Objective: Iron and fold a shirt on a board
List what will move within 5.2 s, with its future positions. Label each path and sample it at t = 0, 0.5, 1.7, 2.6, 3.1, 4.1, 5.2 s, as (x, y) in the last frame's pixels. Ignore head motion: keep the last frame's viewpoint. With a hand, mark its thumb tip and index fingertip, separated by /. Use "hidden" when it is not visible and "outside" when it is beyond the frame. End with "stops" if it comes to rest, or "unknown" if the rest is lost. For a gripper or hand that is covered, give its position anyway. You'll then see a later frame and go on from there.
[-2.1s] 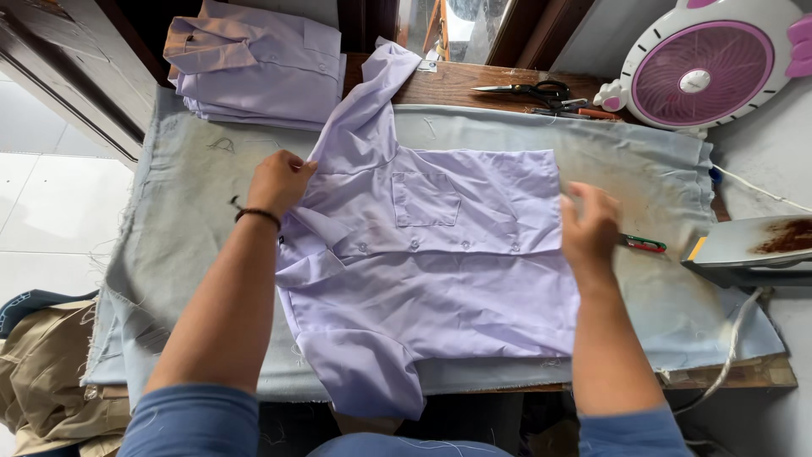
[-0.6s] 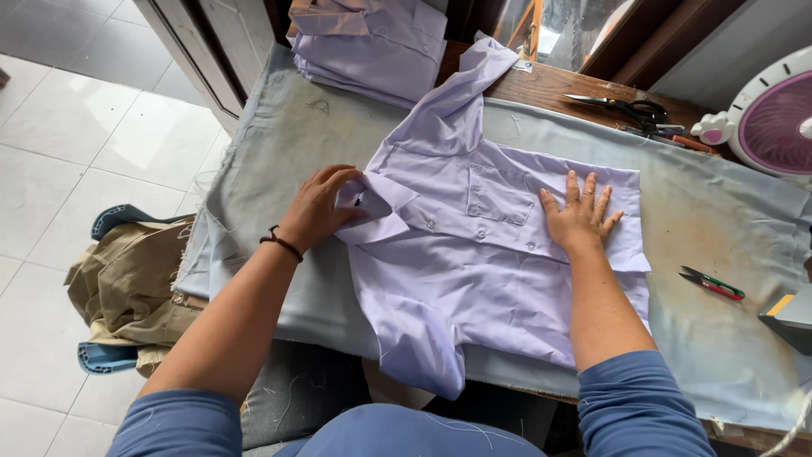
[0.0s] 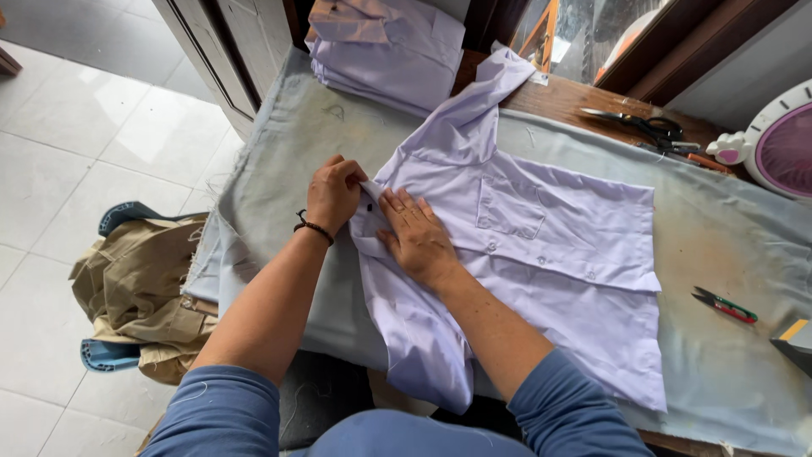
gray electric iron: (797, 345) (797, 345) (797, 345) (797, 345) (797, 345) (797, 345) (625, 331)
left hand: (353, 184)/(362, 180) (375, 239)/(364, 230) (379, 310)/(354, 283) (375, 322)/(350, 289) (369, 322)/(366, 284) (421, 252)/(419, 221) (371, 289)/(361, 267)
right hand: (376, 235)/(381, 198) (403, 232)/(397, 216) (601, 332)/(607, 324) outside (655, 386)/(647, 377) outside (555, 297)/(595, 301)

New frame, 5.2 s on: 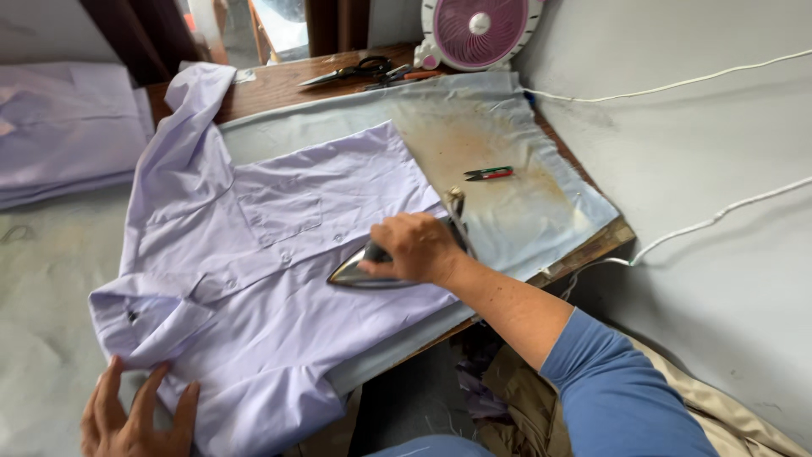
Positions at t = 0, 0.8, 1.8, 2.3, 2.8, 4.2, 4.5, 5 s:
lavender button-up shirt: (289, 267) (289, 267) (289, 267) (289, 267) (289, 267) (294, 249) (303, 256) (291, 274)
gray electric iron: (396, 260) (297, 319) (413, 255) (402, 256) (398, 257) (266, 322) (223, 357) (419, 282)
left hand: (190, 379)/(160, 368) (179, 383)/(159, 372) (351, 332)/(335, 290) (381, 338)/(381, 334) (408, 314)/(419, 304) (196, 411)/(131, 404) (200, 417)/(139, 406) (233, 382)/(212, 358)
right hand: (359, 262)/(390, 243) (243, 336)/(268, 307) (425, 265)/(422, 233) (386, 262)/(415, 234) (382, 261)/(411, 233) (236, 347)/(258, 297) (195, 385)/(206, 337) (405, 300)/(428, 263)

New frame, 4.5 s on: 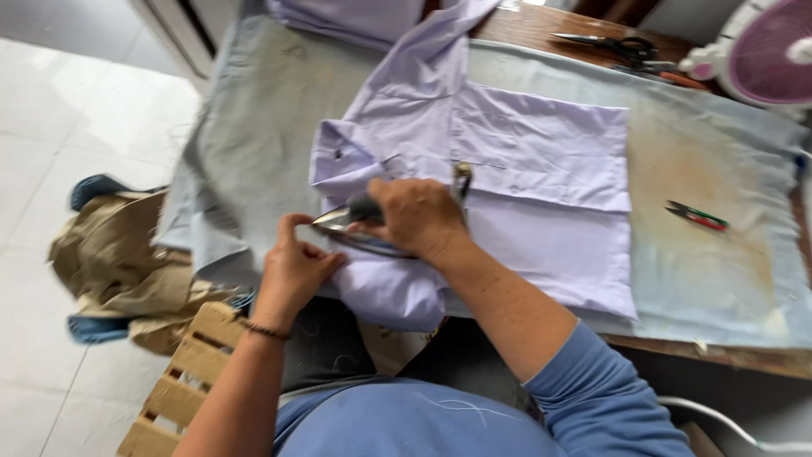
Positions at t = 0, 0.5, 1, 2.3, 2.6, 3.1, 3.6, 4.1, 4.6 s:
lavender button-up shirt: (476, 184) (468, 191) (468, 191) (458, 189) (454, 189) (459, 189) (456, 196) stops
gray electric iron: (378, 226) (566, 266) (522, 241) (422, 115) (398, 116) (391, 94) (374, 132) (352, 123) (372, 169)
left hand: (342, 259)/(308, 224) (383, 247)/(383, 219) (421, 283)/(407, 229) (317, 133)/(320, 125) (317, 134)/(317, 126) (316, 136)/(315, 129) (330, 176)/(319, 165) (326, 184)/(312, 191) (309, 187)/(302, 185)
right hand: (356, 232)/(382, 202) (549, 273)/(591, 253) (498, 237)/(544, 228) (400, 110)/(436, 96) (372, 114)/(406, 95) (364, 69)/(405, 65) (347, 124)/(383, 106) (326, 122)/(360, 97) (356, 179)/(394, 148)

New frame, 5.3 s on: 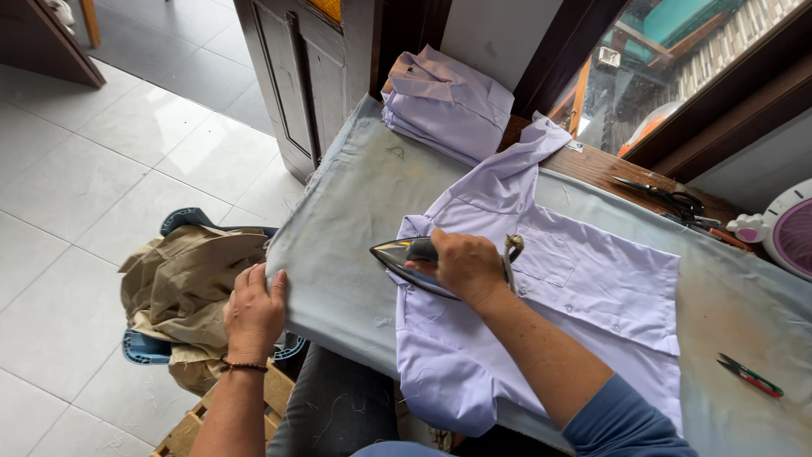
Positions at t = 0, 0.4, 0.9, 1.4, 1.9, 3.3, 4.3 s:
gray electric iron: (431, 264) (498, 261) (574, 268) (578, 251) (607, 280) (582, 240) (549, 249)
left hand: (281, 271)/(267, 268) (388, 257)/(379, 229) (441, 267)/(433, 235) stops
right hand: (415, 268)/(442, 251) (475, 252)/(514, 247) (556, 263)/(591, 255) (555, 244)/(592, 239) (584, 270)/(621, 265) (564, 229)/(601, 225) (531, 248)/(565, 236)

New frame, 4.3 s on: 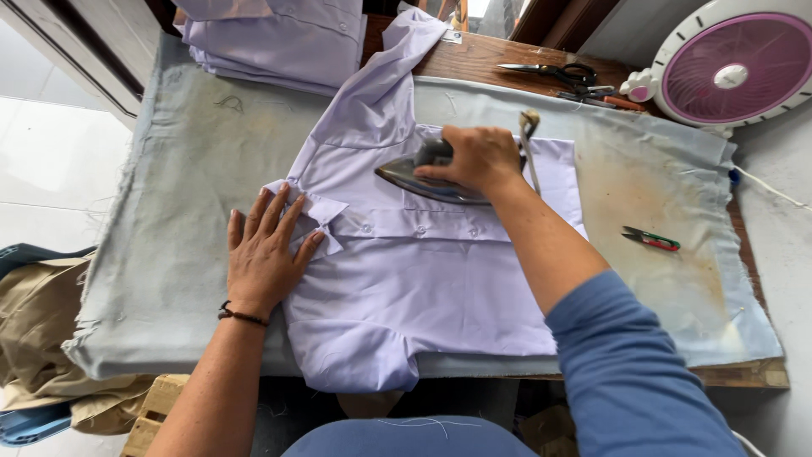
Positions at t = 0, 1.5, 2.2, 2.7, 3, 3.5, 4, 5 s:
gray electric iron: (438, 173) (500, 194) (342, 289) (424, 286) (471, 280) (367, 300) (509, 279) (476, 223)
left hand: (320, 236)/(301, 198) (296, 300)/(302, 294) (307, 387)/(310, 404) (245, 325)/(249, 325) (324, 376)/(329, 377) (239, 409)/(238, 390) (337, 317)/(325, 272) (291, 302)/(283, 276)
right hand: (417, 177)/(453, 151) (476, 193)/(525, 181) (322, 286)/(371, 253) (400, 287)/(450, 262) (450, 280)/(497, 265) (346, 294)/(383, 266) (483, 282)/(530, 263) (453, 222)/(499, 203)

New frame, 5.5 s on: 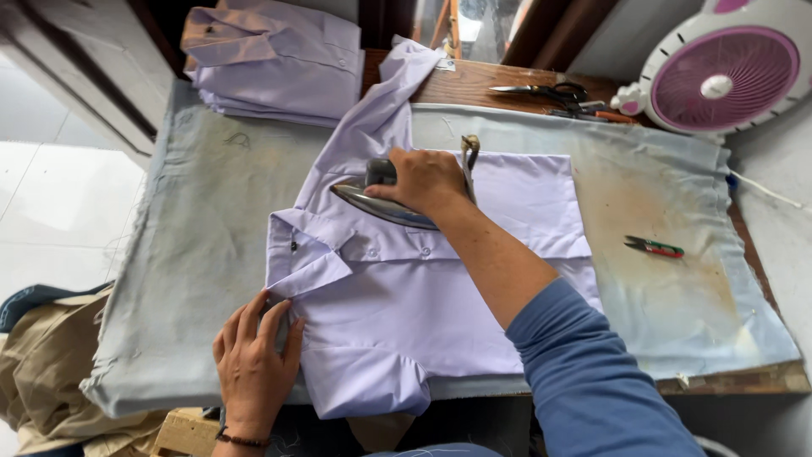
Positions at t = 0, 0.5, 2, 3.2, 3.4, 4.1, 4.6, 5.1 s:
lavender button-up shirt: (425, 260) (425, 260) (447, 335) outside (620, 285) (439, 285) (441, 270) (442, 271)
gray electric iron: (391, 197) (575, 191) (685, 229) stops
left hand: (300, 323)/(287, 306) (295, 324)/(280, 305) (289, 334)/(293, 318) outside (571, 140)/(571, 134) (297, 140)/(295, 138) (333, 130)/(329, 125) (355, 162)/(346, 136)
right hand: (365, 193)/(402, 171) (545, 167)/(590, 168) (574, 353)/(531, 343) outside (556, 373)/(567, 367) (423, 333)/(410, 328) (552, 135)/(569, 115) (521, 243)/(507, 215)

